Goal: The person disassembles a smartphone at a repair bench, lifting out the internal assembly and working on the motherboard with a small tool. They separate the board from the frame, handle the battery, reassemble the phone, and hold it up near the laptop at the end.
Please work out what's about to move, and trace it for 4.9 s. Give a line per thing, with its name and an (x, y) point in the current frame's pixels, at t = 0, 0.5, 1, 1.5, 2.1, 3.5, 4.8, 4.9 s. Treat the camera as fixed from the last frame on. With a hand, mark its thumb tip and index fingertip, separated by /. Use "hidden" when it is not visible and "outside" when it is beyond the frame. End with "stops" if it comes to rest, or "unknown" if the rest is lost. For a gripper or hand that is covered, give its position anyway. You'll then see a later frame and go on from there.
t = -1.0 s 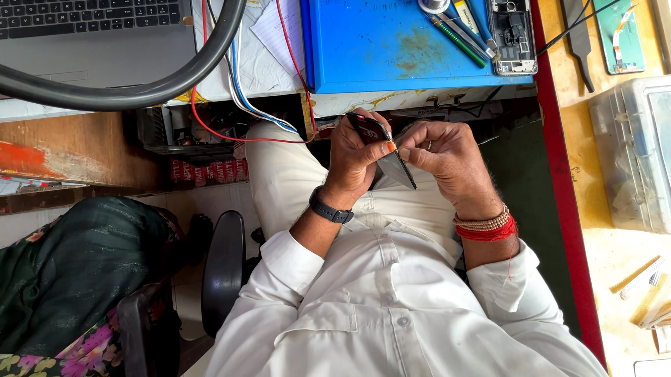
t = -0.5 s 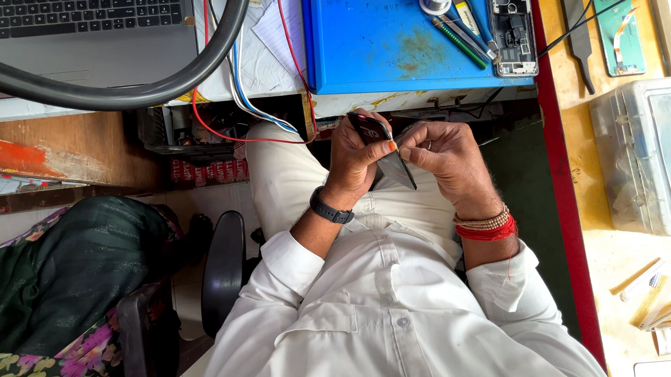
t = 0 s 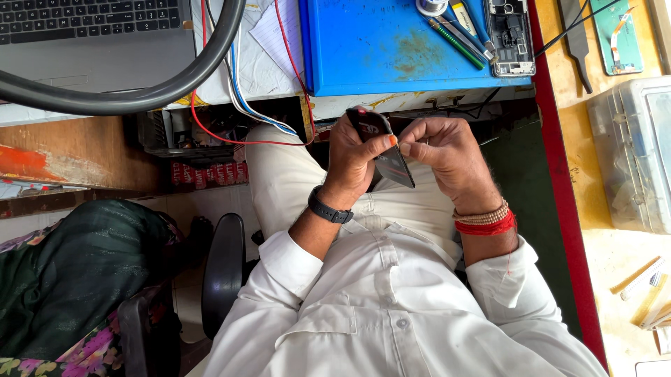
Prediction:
black smartphone with printed screen film: (381, 148) (384, 130) (383, 131) (382, 138) (381, 139) (365, 13) (366, 20) (367, 22)
left hand: (391, 139)/(374, 121) (404, 114)/(391, 97) (400, 115)/(388, 98) (384, 121)/(376, 109) (382, 125)/(373, 111) outside outside outside
right hand: (403, 148)/(404, 145) (415, 125)/(414, 125) (413, 126)/(412, 125) (405, 134)/(404, 132) (401, 135)/(400, 135) (381, 180)/(383, 182) (383, 190)/(386, 182) (383, 190)/(387, 183)

